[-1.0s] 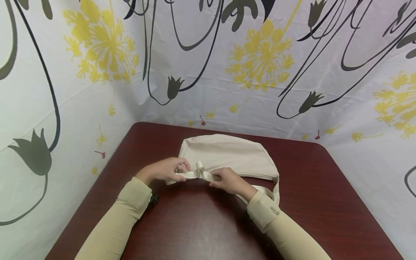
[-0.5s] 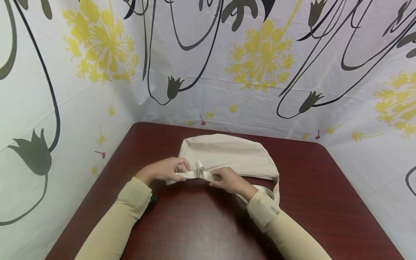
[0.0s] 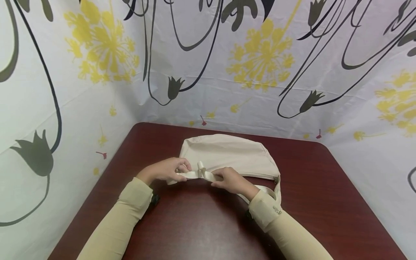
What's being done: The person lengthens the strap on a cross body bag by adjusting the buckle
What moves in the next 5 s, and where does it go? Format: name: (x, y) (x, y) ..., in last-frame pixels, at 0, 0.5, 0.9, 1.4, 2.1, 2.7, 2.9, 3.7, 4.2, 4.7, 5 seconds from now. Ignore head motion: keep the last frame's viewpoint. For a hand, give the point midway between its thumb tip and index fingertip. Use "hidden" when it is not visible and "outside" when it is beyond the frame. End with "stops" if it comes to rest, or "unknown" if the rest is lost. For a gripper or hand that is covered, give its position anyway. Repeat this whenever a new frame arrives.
right hand: (215, 183) (215, 183) (216, 183) (217, 183) (219, 184) (222, 184) (222, 184) (224, 184) stops

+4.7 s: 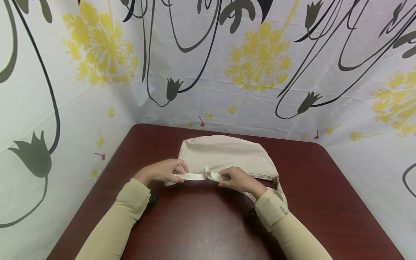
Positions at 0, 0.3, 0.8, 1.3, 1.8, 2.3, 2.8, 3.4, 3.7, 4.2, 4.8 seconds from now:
left hand: (188, 178) (188, 178) (188, 177) (188, 178) (187, 177) (186, 177) (186, 177) (184, 177) (183, 177) (201, 175) (211, 179)
right hand: (224, 184) (225, 185) (226, 184) (227, 185) (228, 184) (230, 184) (230, 184) (232, 184) (234, 183) (222, 183) (219, 180)

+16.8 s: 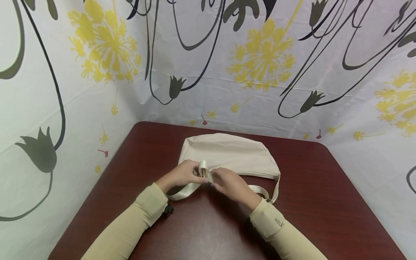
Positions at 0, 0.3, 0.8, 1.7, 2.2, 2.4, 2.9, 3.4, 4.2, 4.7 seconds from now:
cream cross body bag strap with buckle: (204, 172) (204, 173) (204, 173) (208, 169) (209, 171) (209, 170) (211, 171) (212, 171) stops

